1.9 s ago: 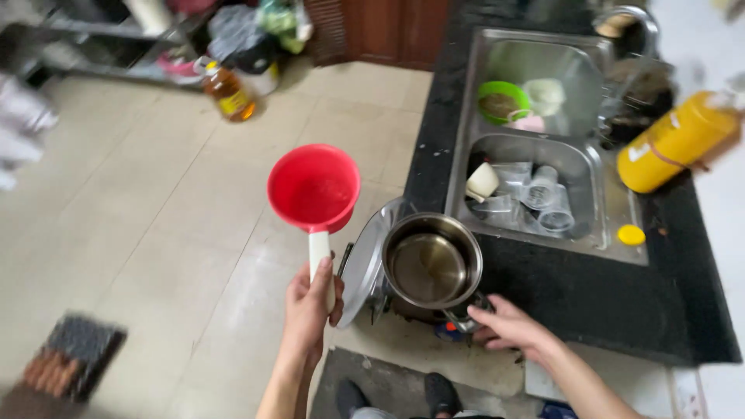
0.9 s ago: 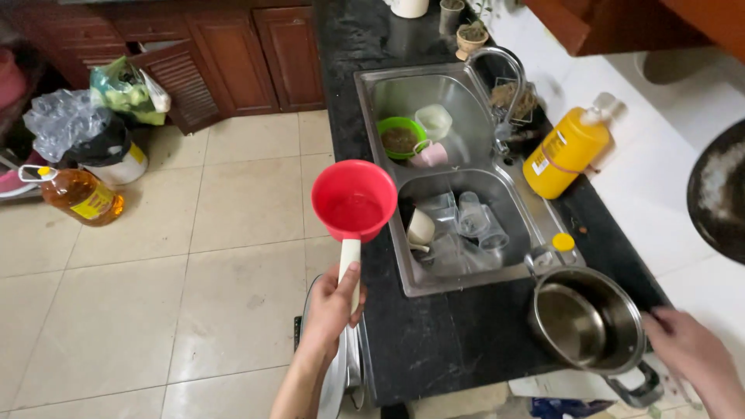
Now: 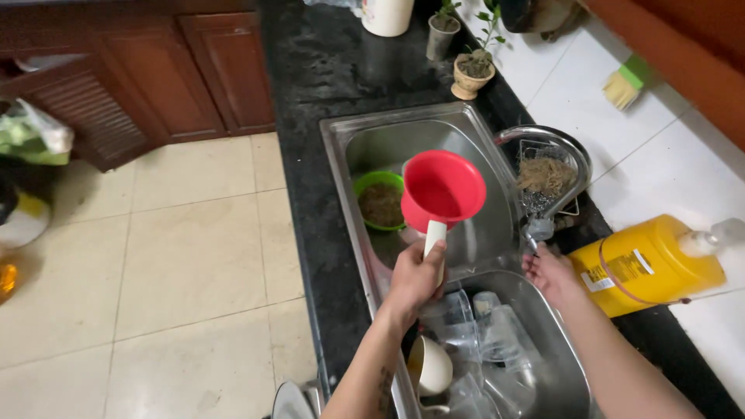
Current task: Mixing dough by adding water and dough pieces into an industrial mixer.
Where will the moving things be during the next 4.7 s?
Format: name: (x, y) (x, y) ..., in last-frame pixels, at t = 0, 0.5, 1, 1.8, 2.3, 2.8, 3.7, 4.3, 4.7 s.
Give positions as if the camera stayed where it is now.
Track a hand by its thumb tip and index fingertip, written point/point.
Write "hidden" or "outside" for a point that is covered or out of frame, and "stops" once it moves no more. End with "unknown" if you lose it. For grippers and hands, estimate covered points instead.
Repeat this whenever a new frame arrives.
red plastic scoop with white handle: (443, 190) (434, 161) (430, 163) (424, 173) (399, 206) (389, 296) outside hidden hidden
chrome faucet lever: (532, 244) (519, 228) (516, 226) (509, 225) (509, 230) (592, 314) hidden hidden hidden
left hand: (441, 243)/(446, 259) (432, 205)/(438, 220) (427, 207)/(433, 221) (422, 214)/(428, 238) (394, 259)/(404, 275) (392, 377)/(408, 388) unknown
right hand: (540, 241)/(536, 252) (507, 226)/(521, 224) (504, 227)/(519, 224) (510, 218)/(513, 227) (512, 225)/(511, 231) (421, 327)/(389, 343) outside unknown

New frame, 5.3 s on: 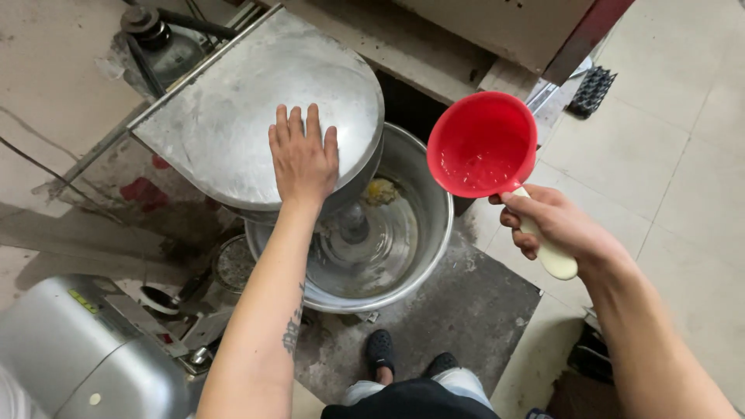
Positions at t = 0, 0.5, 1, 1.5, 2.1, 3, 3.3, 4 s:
red plastic scoop with white handle: (482, 147) (472, 141) (459, 136) (445, 129) (457, 131) (475, 119) (464, 106) (448, 101)
right hand: (504, 192)/(507, 206) (491, 187)/(498, 200) (475, 183)/(481, 196) (461, 178)/(469, 193) (480, 184)/(481, 193) (495, 173)/(497, 189) (484, 164)/(484, 174) (471, 159)/(470, 170)

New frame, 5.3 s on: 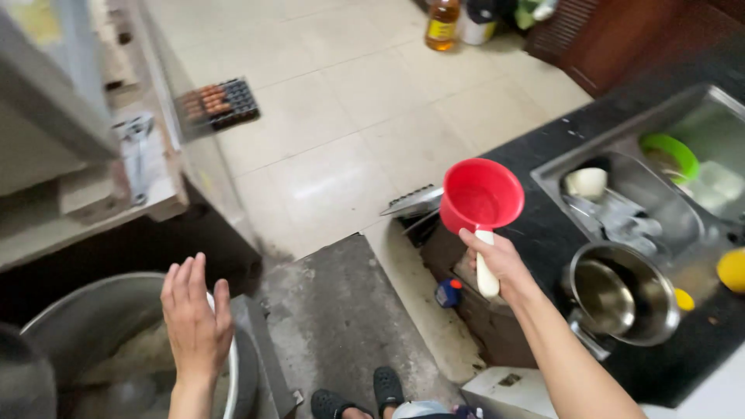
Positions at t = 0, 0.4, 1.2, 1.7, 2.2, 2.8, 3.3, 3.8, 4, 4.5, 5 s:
red plastic scoop with white handle: (482, 197) (564, 192) hidden hidden hidden hidden hidden hidden hidden (546, 229) hidden
left hand: (223, 285)/(200, 258) (262, 278)/(243, 248) (72, 339)/(44, 284) unknown
right hand: (465, 234)/(470, 244) (526, 219)/(525, 222) (126, 318)/(101, 305) outside outside outside outside (75, 245)/(71, 238) (208, 195)/(196, 186) (389, 134)/(378, 111) (475, 27)/(486, 37)

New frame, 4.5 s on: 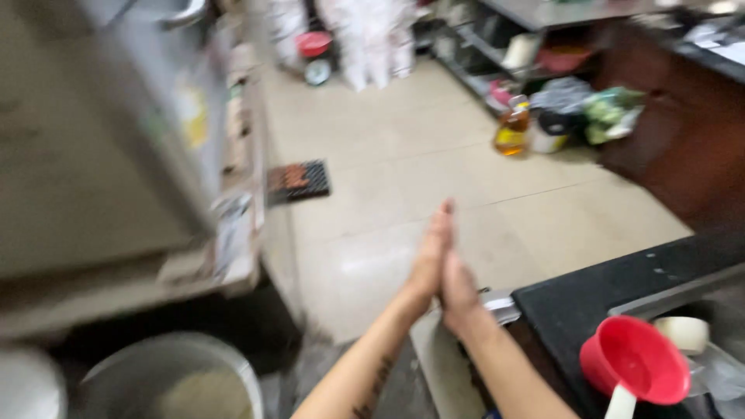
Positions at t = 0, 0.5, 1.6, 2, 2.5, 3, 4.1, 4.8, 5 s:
left hand: (490, 243)/(466, 202) (498, 141)/(507, 139) (492, 20)/(496, 26) (591, 32)/(593, 39) (704, 36)/(707, 42) outside outside outside outside
right hand: (459, 236)/(448, 213) (540, 139)/(551, 145) (676, 89)/(680, 93) outside outside outside outside outside outside

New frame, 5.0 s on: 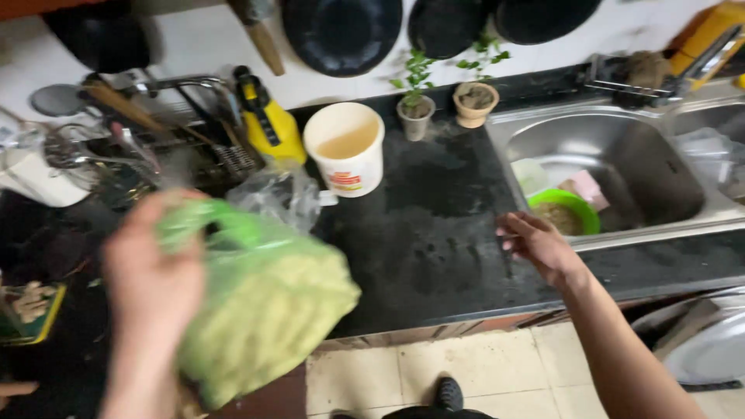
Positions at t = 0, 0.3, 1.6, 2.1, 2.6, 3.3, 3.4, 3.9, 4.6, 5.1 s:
green plastic bag of dough: (262, 303) (441, 263) (475, 280) (471, 283) (467, 293) (479, 301) (487, 304) outside outside outside
bunch of long dough strips: hidden hidden hidden (469, 270) (469, 270) (473, 300) (476, 308) outside outside outside
clump of braided dough pieces: hidden hidden hidden hidden hidden (520, 280) (535, 292) outside outside outside
left hand: (186, 237)/(196, 200) (394, 232)/(414, 208) (432, 314)/(429, 287) (426, 273)/(400, 285) (474, 300)/(446, 269) (455, 329)/(451, 276) (443, 330)/(449, 274) outside outside outside
right hand: (513, 218)/(500, 220) (493, 236)/(488, 220) (613, 253)/(607, 229) (523, 283)/(532, 271) (529, 294)/(595, 281) (597, 259)/(583, 260) (613, 262)/(586, 269) outside outside outside

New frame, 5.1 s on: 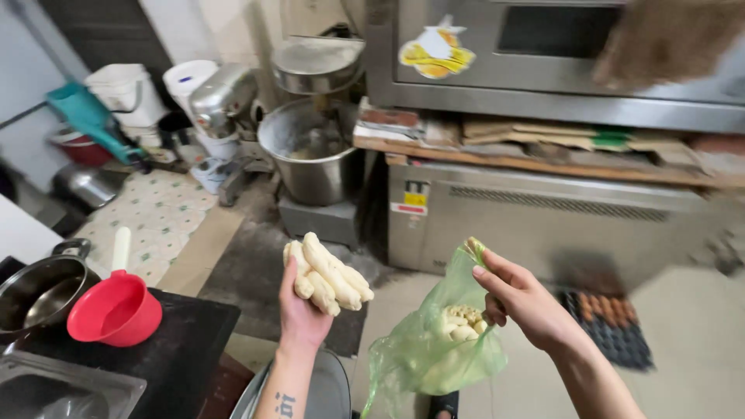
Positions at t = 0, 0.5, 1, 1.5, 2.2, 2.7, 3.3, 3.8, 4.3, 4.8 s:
green plastic bag of dough: (436, 343) (376, 192) (307, 138) (299, 107) (302, 96) (302, 123) (288, 103) (274, 120) (302, 115) (313, 127)
bunch of long dough strips: (327, 275) (281, 154) (251, 43) (277, 52) (312, 65) hidden hidden hidden hidden hidden
clump of braided dough pieces: (462, 322) (390, 176) (324, 124) (314, 97) (344, 161) (314, 136) (273, 119) (248, 59) (288, 95) (259, 67)
left hand: (290, 257)/(310, 255) (247, 173)/(260, 165) (235, 54)/(233, 52) (321, 134)/(332, 131) (345, 161)/(343, 164) (313, 156)/(322, 143) (270, 133)/(284, 117) (237, 60)/(236, 47) (283, 125)/(290, 102) (317, 152)/(332, 152)
right hand: (480, 275)/(467, 251) (394, 148)/(385, 151) (334, 112)/(332, 112) (330, 93)/(328, 92) (335, 77)/(331, 72) (324, 86)/(335, 55) (316, 73)/(320, 49) (295, 111)/(297, 91) (312, 117)/(324, 94) (320, 104)/(323, 80)

